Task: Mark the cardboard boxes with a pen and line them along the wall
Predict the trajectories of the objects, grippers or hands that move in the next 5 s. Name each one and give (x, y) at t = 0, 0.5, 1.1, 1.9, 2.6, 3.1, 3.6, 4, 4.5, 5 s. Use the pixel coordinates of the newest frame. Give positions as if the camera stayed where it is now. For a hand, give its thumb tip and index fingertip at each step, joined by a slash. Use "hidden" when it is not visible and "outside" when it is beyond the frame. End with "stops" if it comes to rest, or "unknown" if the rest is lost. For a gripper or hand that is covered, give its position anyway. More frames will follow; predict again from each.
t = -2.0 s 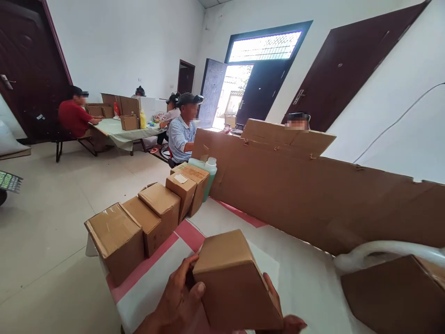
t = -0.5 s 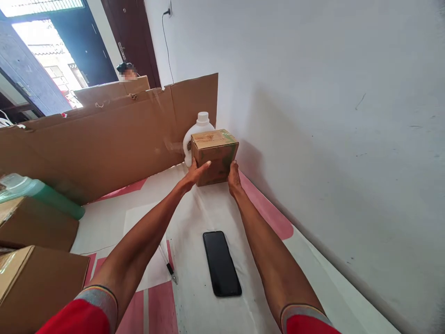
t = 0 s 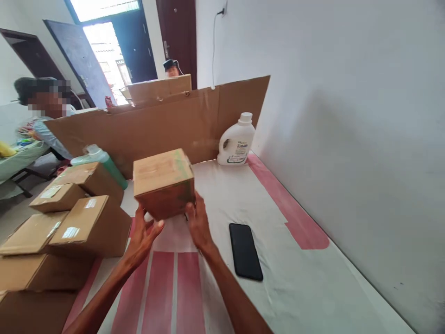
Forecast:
cardboard box with green print: (164, 183) (134, 226) (147, 229) (164, 229) (151, 244) (119, 271) (76, 321) (90, 295) (121, 277) (93, 286)
black and clear pen: (186, 251) (186, 251) (186, 251) (186, 251) (186, 251) (186, 251) (186, 251) (186, 251) (210, 215) (217, 203)
left hand: (163, 219)/(147, 197) (107, 254)/(126, 236) (134, 259)/(135, 235) (164, 268)/(159, 232) (168, 275)/(142, 217) (134, 256)/(124, 209) (135, 276)/(131, 228) (117, 270)/(123, 233) (123, 250)/(126, 228) (132, 258)/(126, 225)

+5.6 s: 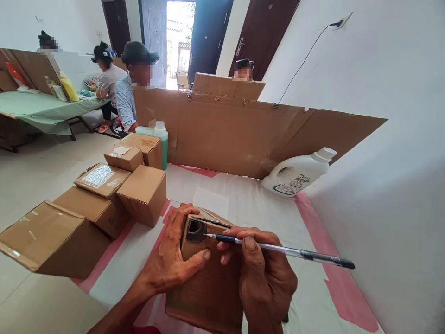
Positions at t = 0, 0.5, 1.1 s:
black and clear pen: (280, 250) (293, 226) (272, 255)
black smartphone: (280, 284) (280, 284) (270, 279)
right hand: (244, 239)/(236, 240) (278, 220)/(277, 232) (270, 285)/(286, 298)

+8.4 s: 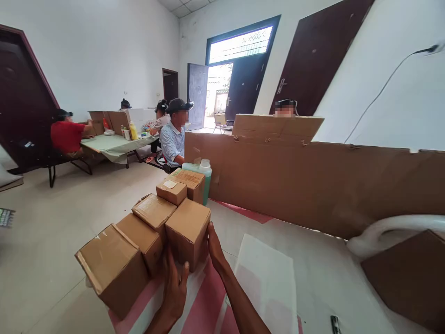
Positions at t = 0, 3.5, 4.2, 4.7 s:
small plain cardboard box: (188, 232) (251, 301) (274, 299) (264, 304)
left hand: (181, 261)/(168, 245) outside/(219, 292) (226, 255)/(234, 251) (226, 285)/(228, 271)
right hand: (211, 223)/(200, 217) (278, 323)/(251, 304) unknown

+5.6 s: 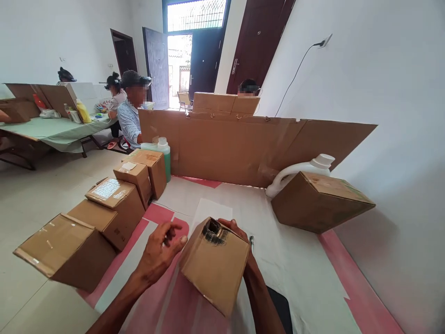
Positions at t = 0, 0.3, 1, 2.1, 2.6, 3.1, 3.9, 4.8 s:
black and clear pen: (251, 243) (251, 243) (251, 243) (251, 243) (256, 250) (259, 249) (283, 254) (263, 251)
black smartphone: (280, 311) (280, 311) (280, 311) (277, 321) (283, 320) (283, 320) hidden (270, 327)
left hand: (186, 238)/(184, 230) (205, 255)/(202, 227) (207, 241)/(206, 227) (216, 252)/(207, 219) (216, 254)/(207, 219) (217, 252)/(208, 218) (216, 256)/(208, 220) (214, 252)/(206, 219)

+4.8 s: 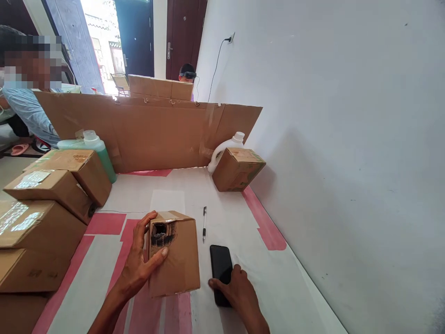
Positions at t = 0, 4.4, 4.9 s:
small plain cardboard box: (173, 254) (171, 237) (161, 248)
left hand: (164, 245)/(154, 214) (145, 238)/(151, 231) (119, 272)/(121, 243)

